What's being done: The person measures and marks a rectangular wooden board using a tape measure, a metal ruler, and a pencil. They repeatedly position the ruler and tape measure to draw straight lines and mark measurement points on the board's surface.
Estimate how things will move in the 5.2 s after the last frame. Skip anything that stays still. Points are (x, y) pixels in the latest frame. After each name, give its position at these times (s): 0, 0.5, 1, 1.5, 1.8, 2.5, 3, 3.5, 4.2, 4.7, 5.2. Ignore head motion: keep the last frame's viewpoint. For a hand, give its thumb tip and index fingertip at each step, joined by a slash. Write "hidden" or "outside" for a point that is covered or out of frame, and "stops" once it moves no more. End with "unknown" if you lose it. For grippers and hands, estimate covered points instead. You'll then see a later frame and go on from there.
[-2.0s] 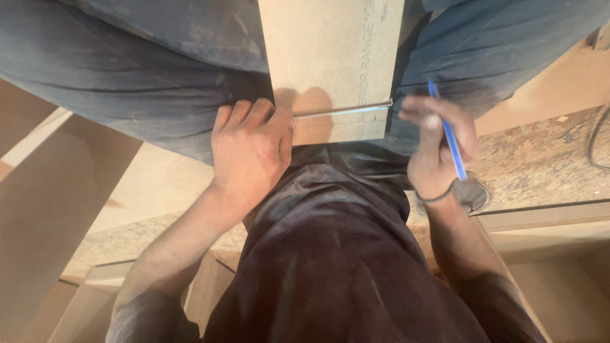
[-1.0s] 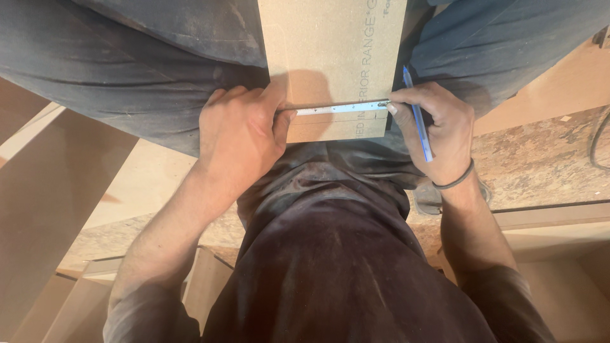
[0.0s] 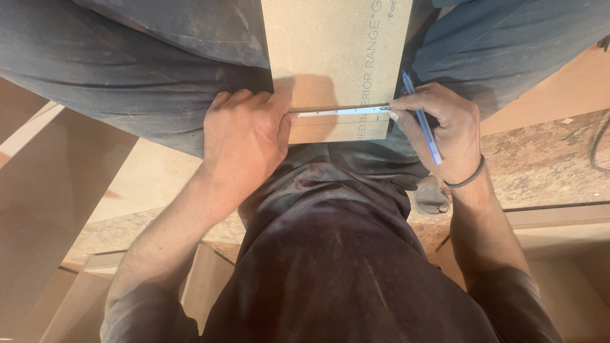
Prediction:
MDF board with long printed text: (335, 62) (335, 62) (335, 62) (335, 62) (335, 62) (335, 62) (335, 62) outside outside stops
blue and white tape measure: (286, 115) (286, 116) (285, 116) (285, 116) (284, 116) (286, 116) (259, 109) (267, 34) hidden hidden hidden
blue pen: (421, 118) (421, 118) (420, 117) (421, 118) (420, 118) (418, 117) (478, 81) (418, 38) hidden hidden hidden
left hand: (287, 116)/(279, 109) (289, 117)/(279, 110) (288, 116)/(279, 111) (288, 116)/(279, 112) (287, 117)/(278, 113) (287, 116)/(279, 111) (284, 104)/(267, 96) (299, 17)/outside unknown
right hand: (392, 110)/(398, 101) (393, 110)/(397, 103) (391, 111)/(396, 102) (392, 111)/(397, 102) (388, 116)/(398, 103) (383, 112)/(398, 105) (445, 75)/(457, 54) (383, 38)/outside unknown

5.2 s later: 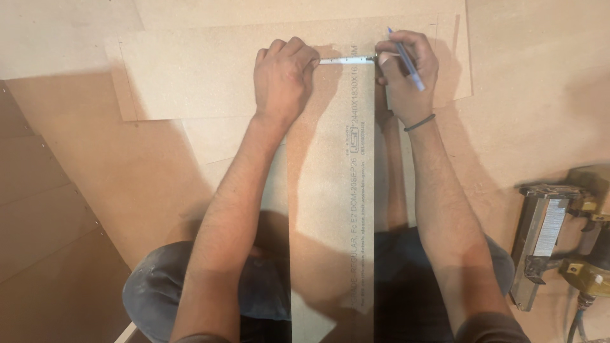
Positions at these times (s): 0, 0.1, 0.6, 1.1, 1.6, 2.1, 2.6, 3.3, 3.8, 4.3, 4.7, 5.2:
MDF board with long printed text: (333, 183) (333, 183) (333, 183) (333, 183) (333, 183) (333, 183) (333, 183) (333, 183) (333, 183) (333, 183) (332, 184) (351, 175)
blue and white tape measure: (314, 63) (314, 63) (313, 62) (313, 61) (313, 61) (313, 61) (313, 61) (313, 61) (313, 61) (312, 66) (277, 185) (295, 230)
blue pen: (406, 60) (399, 63) (399, 64) (410, 61) (409, 59) (408, 59) (408, 59) (409, 57) (408, 57) (419, 64) (393, 181) (390, 261)
left hand: (317, 49)/(318, 52) (317, 47)/(318, 52) (315, 46)/(318, 53) (314, 47)/(317, 53) (316, 45)/(318, 49) (316, 46)/(319, 50) (316, 41)/(319, 48) (316, 43)/(319, 50) (318, 41)/(321, 48) (323, 45)/(324, 50) (259, 139)/(280, 151) (320, 196)/(316, 205)
right hand: (384, 51)/(389, 32) (373, 54)/(380, 34) (383, 46)/(385, 37) (391, 58)/(387, 59) (388, 58)/(384, 58) (389, 58)/(385, 58) (385, 54)/(382, 55) (386, 54)/(384, 55) (380, 48)/(378, 49) (394, 39)/(392, 40) (373, 159)/(372, 143) (359, 252)/(361, 229)

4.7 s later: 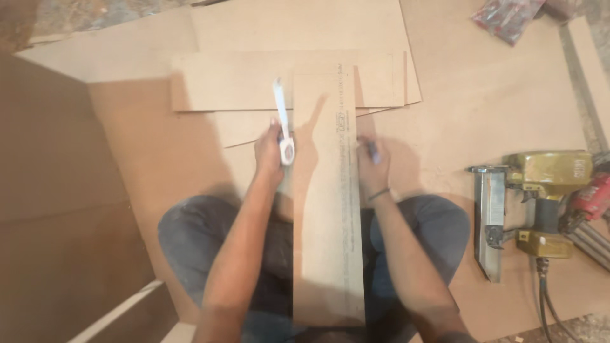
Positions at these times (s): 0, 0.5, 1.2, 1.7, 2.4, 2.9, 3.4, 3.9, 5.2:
MDF board with long printed text: (326, 186) (337, 185) (287, 104) (288, 75) stops
MDF board with Century logo: hidden hidden outside outside outside outside outside outside (327, 137)
blue and white tape measure: (287, 151) (298, 197) (303, 160) (294, 128) (286, 133) (284, 130) (286, 132) (285, 131) (308, 154)
blue pen: (373, 151) (375, 223) (348, 79) (371, 176) (374, 163) outside outside outside (365, 220)
left hand: (277, 112)/(290, 124) (319, 163)/(315, 175) (302, 123)/(302, 136) (289, 88)/(295, 100) (288, 97)/(298, 106) (291, 102)/(294, 107) (291, 101)/(295, 108) (291, 100)/(296, 107) (308, 111)/(322, 119)
right hand: (357, 133)/(356, 124) (350, 215)/(351, 200) (320, 84)/(326, 63) (353, 170)/(356, 156) (354, 151)/(358, 143) outside outside outside (364, 204)/(358, 196)

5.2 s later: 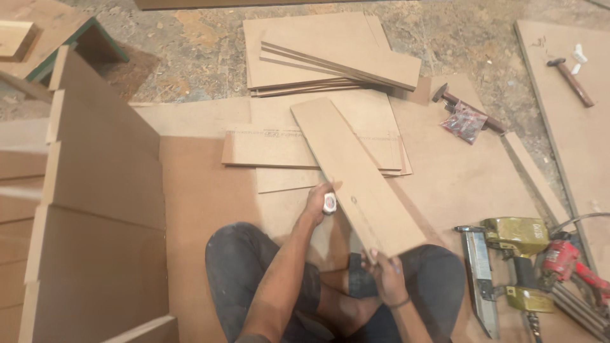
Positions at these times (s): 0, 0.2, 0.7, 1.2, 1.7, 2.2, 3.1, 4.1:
MDF board with Century logo: (355, 179) (363, 202) (352, 256) (363, 268) (318, 281) (301, 285) (299, 290) (299, 290)
blue and white tape measure: (329, 203) (335, 220) (344, 307) (343, 316) outside outside (388, 314) (361, 296)
blue pen: (375, 264) (399, 296) (486, 333) outside (471, 335) (448, 333) outside (486, 341)
left hand: (333, 169)/(341, 177) (349, 197)/(349, 194) (354, 288)/(351, 282) (349, 278)/(352, 290) (347, 324)/(346, 328) outside (396, 327)/(390, 310) (362, 302)/(374, 291)
right hand: (374, 248)/(367, 243) (380, 277)/(373, 269) (464, 315)/(466, 297) (449, 333)/(455, 308) (452, 323)/(454, 306) (428, 319)/(448, 311) (446, 333)/(454, 337) (472, 325)/(462, 323)

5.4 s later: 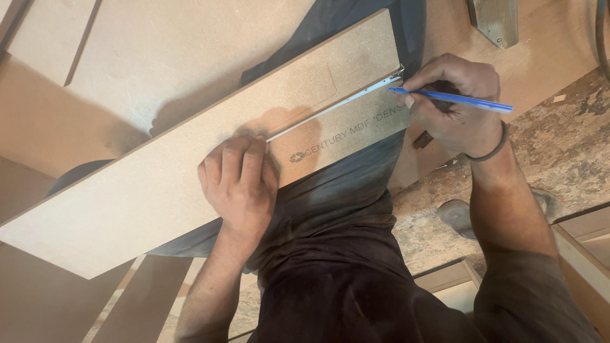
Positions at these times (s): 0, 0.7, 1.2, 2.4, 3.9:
blue and white tape measure: (255, 148) (257, 147) (256, 147) (256, 147) (208, 195)
blue pen: (450, 99) (442, 97) (443, 96) (443, 92) (423, 118)
dark metal try square ruler: (422, 140) (422, 140) (422, 140) (422, 140) (379, 67)
left hand: (261, 143)/(261, 139) (260, 145)/(262, 139) (259, 144)/(260, 140) (259, 143)/(262, 140) (361, 165)/(360, 145)
right hand: (408, 90)/(413, 89) (403, 88)/(405, 88) (398, 88)/(407, 90) (400, 90)/(409, 87) (388, 108)/(411, 105)

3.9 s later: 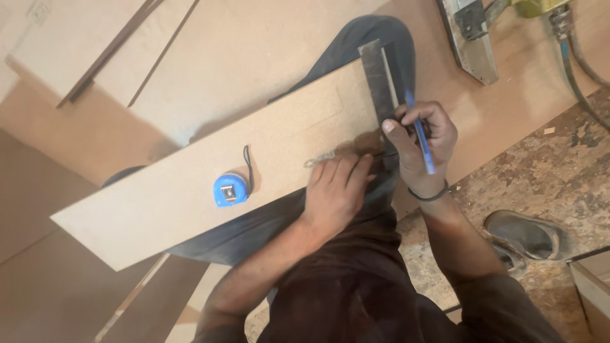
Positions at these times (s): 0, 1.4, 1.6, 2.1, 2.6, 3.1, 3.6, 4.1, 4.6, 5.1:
blue pen: (419, 131) (423, 123) (423, 123) (427, 122) (426, 117) (398, 86) (407, 142) (401, 128) (413, 135) (410, 134)
dark metal try square ruler: (380, 91) (359, 114) (359, 114) (358, 115) (359, 113) (361, 112) (358, 112) stops
left hand: (367, 176)/(366, 156) (359, 178)/(357, 162) (358, 177)/(358, 161) (358, 179)/(358, 162) (357, 179)/(358, 161) (358, 176)/(360, 159) (347, 181)/(357, 162) (353, 178)/(355, 162) (353, 179)/(354, 162) (347, 178)/(352, 162)
right hand: (389, 123)/(409, 121) (411, 108)/(405, 107) (413, 108)/(404, 107) (423, 106)/(406, 101) (413, 102)/(407, 91) (376, 76)/(372, 67) (385, 129)/(384, 127) (382, 115)/(380, 107) (393, 121)/(392, 112) (389, 120)/(389, 112)

